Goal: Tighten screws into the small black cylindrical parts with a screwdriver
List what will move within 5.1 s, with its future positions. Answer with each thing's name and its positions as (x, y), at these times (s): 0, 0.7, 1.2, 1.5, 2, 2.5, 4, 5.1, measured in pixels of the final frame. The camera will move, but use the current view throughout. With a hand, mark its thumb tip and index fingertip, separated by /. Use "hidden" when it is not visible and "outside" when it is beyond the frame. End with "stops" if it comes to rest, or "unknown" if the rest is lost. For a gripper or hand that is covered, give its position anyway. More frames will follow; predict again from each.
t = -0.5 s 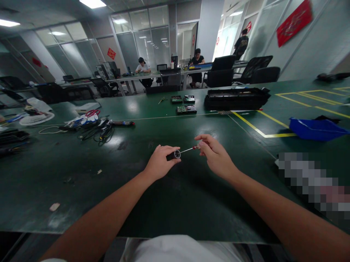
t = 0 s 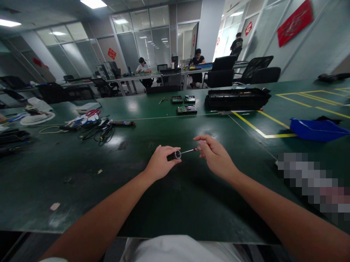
small red-handled screwdriver: (195, 149) (194, 147) (197, 144) (196, 146) (194, 148) (194, 149) (196, 145) (199, 143)
black cylindrical part with silver rim: (174, 156) (175, 154) (175, 155) (176, 154) (174, 155) (175, 156) (175, 154) (167, 146)
small round dark insert: (178, 154) (178, 153) (178, 153) (179, 154) (178, 154) (178, 155) (178, 154) (198, 160)
left hand: (179, 160)/(181, 149) (180, 160)/(181, 148) (179, 159)/(181, 148) (180, 160)/(181, 148) (179, 160)/(181, 148) (179, 160)/(181, 148) (178, 159)/(181, 148) (171, 147)/(172, 141)
right hand: (200, 142)/(194, 141) (199, 140)/(198, 144) (203, 136)/(200, 141) (201, 137)/(198, 142) (197, 143)/(194, 145) (199, 141)/(192, 143) (200, 137)/(198, 142) (204, 135)/(202, 141)

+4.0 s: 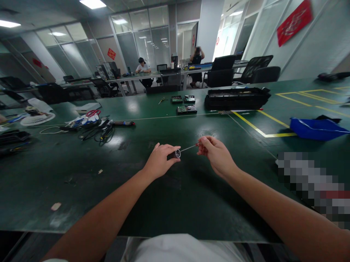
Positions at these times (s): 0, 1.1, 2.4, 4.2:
small red-handled screwdriver: (196, 145) (199, 142) (203, 138) (200, 140)
black cylindrical part with silver rim: (176, 154) (167, 146) hidden hidden
small round dark insert: (178, 154) (198, 159) hidden hidden
left hand: (178, 159)/(181, 147) (171, 147)/(173, 141) (204, 161)/(200, 158) unknown
right hand: (200, 137)/(198, 142) (205, 135)/(202, 141) (211, 132)/(207, 135) (205, 134)/(202, 138)

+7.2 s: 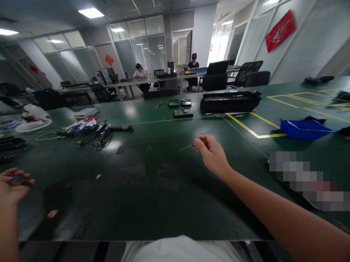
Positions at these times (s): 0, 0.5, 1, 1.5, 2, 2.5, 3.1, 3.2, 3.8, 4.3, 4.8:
small red-handled screwdriver: (192, 146) (190, 145) (198, 148) (192, 149) (191, 149) (192, 149) (188, 153) (189, 153) (190, 154) (189, 154) (193, 148)
black cylindrical part with silver rim: hidden (101, 138) (176, 154) (173, 159) (173, 159) (173, 157) (171, 158) stops
right hand: (196, 140)/(194, 144) (195, 142)/(192, 141) (203, 141)/(200, 140) (195, 145)/(194, 145) (193, 145)/(195, 146) (194, 144)/(194, 145) (191, 150)/(189, 151) (190, 148)/(189, 152) (191, 149)/(185, 145) (192, 150)/(188, 144) (199, 138)/(197, 142)

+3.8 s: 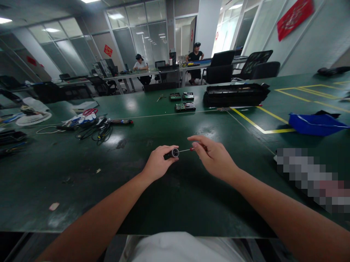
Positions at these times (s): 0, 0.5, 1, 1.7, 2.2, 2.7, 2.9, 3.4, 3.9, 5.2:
right hand: (193, 144)/(187, 140) (194, 146)/(191, 139) (202, 133)/(199, 137) (199, 140)/(196, 142) (196, 145)/(194, 145) (197, 143)/(195, 145) (197, 143)/(195, 144) (194, 141)/(194, 143) (192, 141)/(202, 155) (195, 142)/(191, 141)

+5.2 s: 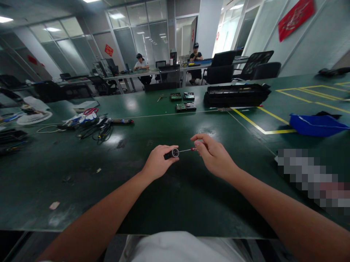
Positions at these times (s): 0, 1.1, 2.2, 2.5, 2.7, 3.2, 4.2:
black cylindrical part with silver rim: (172, 154) (172, 153) (174, 154) (173, 153) (170, 148) (170, 159) (162, 153)
small round dark insert: (175, 153) (175, 151) (177, 153) (179, 166) (179, 166) (178, 170) hidden
left hand: (177, 158)/(179, 147) (177, 157)/(179, 146) (177, 159)/(179, 148) (177, 159)/(179, 148) (176, 153)/(176, 145) (180, 165)/(176, 163) (174, 155)/(175, 152)

